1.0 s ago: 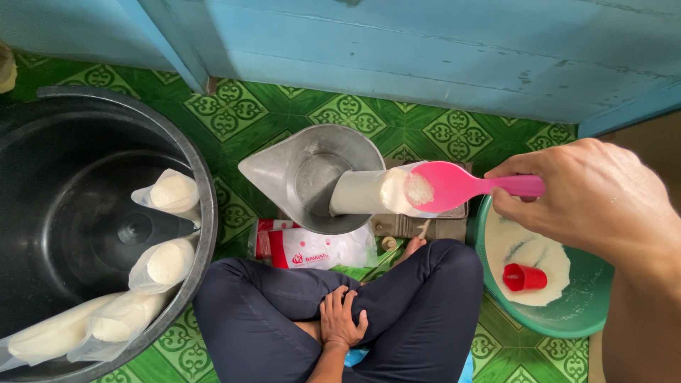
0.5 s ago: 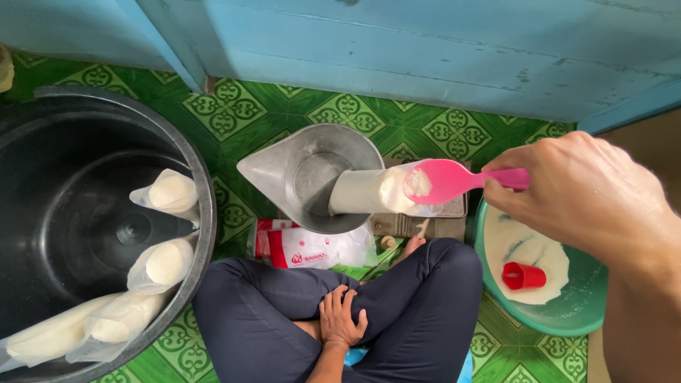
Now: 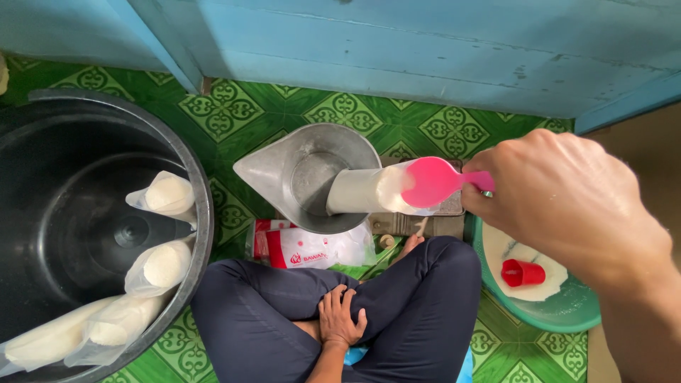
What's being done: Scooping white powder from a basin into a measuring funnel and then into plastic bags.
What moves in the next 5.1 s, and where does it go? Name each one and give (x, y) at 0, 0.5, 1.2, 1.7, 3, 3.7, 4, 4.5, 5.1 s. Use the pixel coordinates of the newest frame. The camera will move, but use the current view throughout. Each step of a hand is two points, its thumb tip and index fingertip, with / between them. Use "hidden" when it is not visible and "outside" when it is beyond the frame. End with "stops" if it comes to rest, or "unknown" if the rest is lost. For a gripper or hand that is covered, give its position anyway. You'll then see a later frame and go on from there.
pink plastic spoon: (449, 181) (461, 184) (547, 218) (529, 263) (513, 267) stops
clear plastic bag of white powder: (369, 190) (369, 190) (369, 190) (369, 190) (390, 196) (322, 185) (321, 184) (385, 189) (397, 193)
left hand: (363, 311)/(353, 291) (364, 311)/(353, 291) (357, 315)/(350, 293) (355, 320)/(348, 299) (405, 205)/(371, 181) (289, 179)/(289, 177) (279, 176)/(280, 174) (371, 197)/(369, 186) (393, 200)/(387, 185)
right hand: (490, 192)/(512, 203) (494, 206)/(505, 182) (570, 250)/(562, 233) (527, 286)/(526, 278) (423, 206)/(437, 182) (339, 172)/(338, 143) (344, 170)/(340, 143) (436, 198)/(419, 172) (443, 203)/(444, 184)

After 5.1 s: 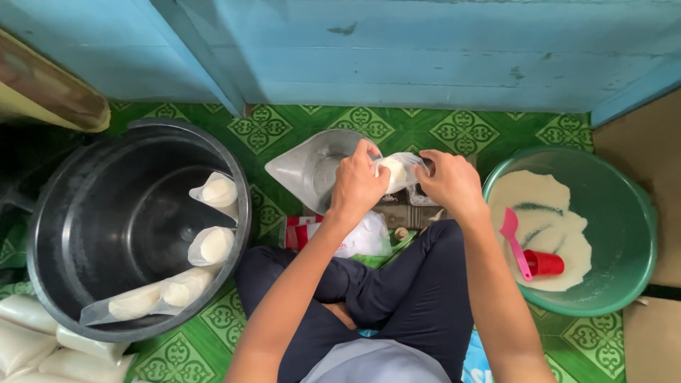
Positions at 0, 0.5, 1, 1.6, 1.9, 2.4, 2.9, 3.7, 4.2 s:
pink plastic spoon: (514, 240) (514, 240) (514, 240) (524, 239) (530, 241) (544, 241) (572, 206) (433, 176) (419, 170)
clear plastic bag of white powder: (395, 173) (391, 173) (372, 185) stops
left hand: (380, 168)/(375, 157) (386, 167)/(369, 151) (331, 279)/(324, 276) (333, 290)/(325, 296) (335, 290)/(327, 295) (331, 293)/(324, 295) (293, 292)/(292, 292) stops
right hand: (422, 169)/(426, 157) (415, 152)/(418, 144) (530, 237)/(540, 250) (522, 263)/(526, 254) (539, 265)/(527, 266) (557, 265)/(548, 263) (612, 225)/(615, 220) (473, 187)/(465, 169) (452, 175)/(453, 163)

